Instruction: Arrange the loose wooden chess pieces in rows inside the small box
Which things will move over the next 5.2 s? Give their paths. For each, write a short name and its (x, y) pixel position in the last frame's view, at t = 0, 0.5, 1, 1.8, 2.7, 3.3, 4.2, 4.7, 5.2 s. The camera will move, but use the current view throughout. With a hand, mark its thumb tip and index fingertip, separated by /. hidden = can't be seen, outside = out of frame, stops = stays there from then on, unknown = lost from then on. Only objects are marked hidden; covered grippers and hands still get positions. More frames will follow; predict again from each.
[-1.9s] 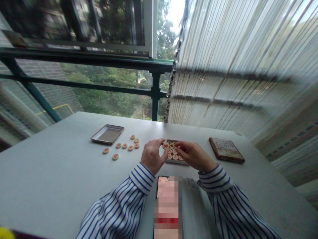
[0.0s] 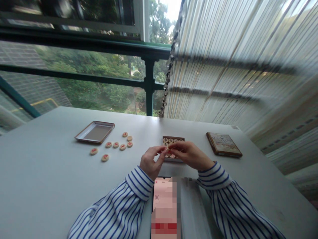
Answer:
round wooden chess piece: (167, 151) (167, 150) (166, 151) (166, 148) (184, 144) (185, 145) (183, 147) stops
right hand: (171, 151)/(166, 151) (170, 151)/(165, 151) (169, 154)/(164, 151) (171, 153)/(167, 150) (185, 145)/(183, 143) (185, 147)/(184, 145) (184, 149)/(183, 147) stops

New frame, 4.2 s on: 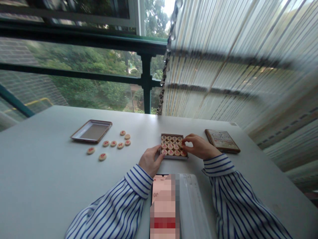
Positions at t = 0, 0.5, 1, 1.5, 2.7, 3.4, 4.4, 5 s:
left hand: (163, 153)/(162, 146) (164, 153)/(163, 146) (164, 153)/(164, 147) (164, 153)/(163, 147) (164, 153)/(163, 147) (164, 153)/(163, 146) (164, 152)/(163, 146) (154, 146)/(154, 143)
right hand: (182, 146)/(181, 145) (182, 147)/(180, 145) (182, 147)/(180, 145) (182, 147)/(180, 145) (183, 148)/(181, 147) (183, 148)/(181, 147) (185, 143)/(183, 142) (188, 137)/(184, 138)

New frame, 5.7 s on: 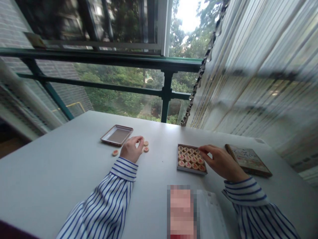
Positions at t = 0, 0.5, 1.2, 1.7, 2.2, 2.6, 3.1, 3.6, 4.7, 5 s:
round wooden chess piece: (134, 148) (134, 148) (134, 148) (134, 148) (134, 147) (136, 144) (146, 145) (164, 150) (190, 158) (190, 157)
left hand: (143, 141)/(144, 138) (129, 138)/(131, 134) (133, 147)/(134, 142) (134, 149)/(137, 144) (135, 148)/(138, 144) (137, 147)/(140, 139) (147, 148)/(148, 140) (165, 153)/(166, 144) (190, 161)/(190, 153) (190, 162)/(189, 153)
right hand: (202, 153)/(198, 151) (192, 152)/(189, 151) (160, 146)/(157, 145) (146, 148)/(146, 148) (145, 148)/(144, 148) (151, 147)/(148, 146) (166, 146)/(162, 143) (185, 150)/(180, 147) (193, 157)/(188, 156) (193, 157)/(187, 156)

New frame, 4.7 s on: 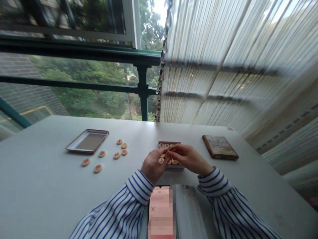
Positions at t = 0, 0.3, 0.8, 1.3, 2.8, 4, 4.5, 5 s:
round wooden chess piece: (167, 155) (167, 154) (167, 153) (166, 151) (165, 153) (179, 144) (178, 146) (178, 148)
left hand: (169, 158)/(168, 149) (169, 159)/(167, 149) (166, 155)/(167, 152) (166, 152)/(164, 149) (165, 152)/(164, 151) (160, 154)/(159, 149) stops
right hand: (170, 154)/(166, 152) (170, 154)/(166, 153) (170, 154)/(166, 154) (171, 152)/(165, 149) (167, 157)/(164, 152) (180, 146)/(177, 143) (180, 147)/(178, 146) (180, 149)/(178, 148)

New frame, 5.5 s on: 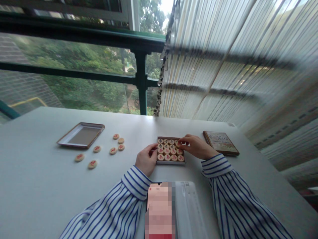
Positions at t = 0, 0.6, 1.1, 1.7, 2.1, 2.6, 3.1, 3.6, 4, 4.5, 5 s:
right hand: (179, 145)/(177, 144) (179, 146)/(178, 145) (180, 144)/(178, 143) (180, 146)/(177, 146) (180, 145)/(176, 143) (180, 145)/(176, 145) (180, 146)/(176, 144) (180, 146)/(177, 144) (180, 146)/(177, 145) (185, 135)/(184, 136) (187, 132)/(185, 132)

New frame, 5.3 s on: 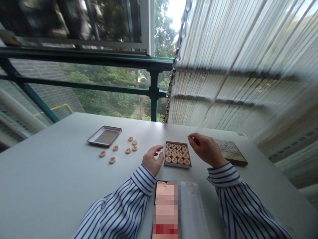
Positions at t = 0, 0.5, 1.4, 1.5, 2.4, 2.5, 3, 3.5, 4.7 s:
round wooden chess piece: (112, 160) (112, 160) (114, 159) (114, 159) (116, 156) (117, 155) (132, 152) (150, 147) (167, 150)
left hand: (162, 153)/(163, 147) (135, 149)/(137, 143) (117, 161)/(116, 153) (116, 161)/(117, 153) (118, 156)/(118, 150) (120, 156)/(120, 149) (135, 153)/(135, 146) (153, 149)/(153, 141) (169, 153)/(168, 145)
right hand: (190, 138)/(188, 139) (174, 143)/(173, 143) (126, 160)/(126, 158) (126, 160)/(125, 158) (131, 151)/(130, 149) (134, 150)/(133, 148) (149, 149)/(147, 146) (165, 148)/(162, 145) (171, 149)/(168, 150)

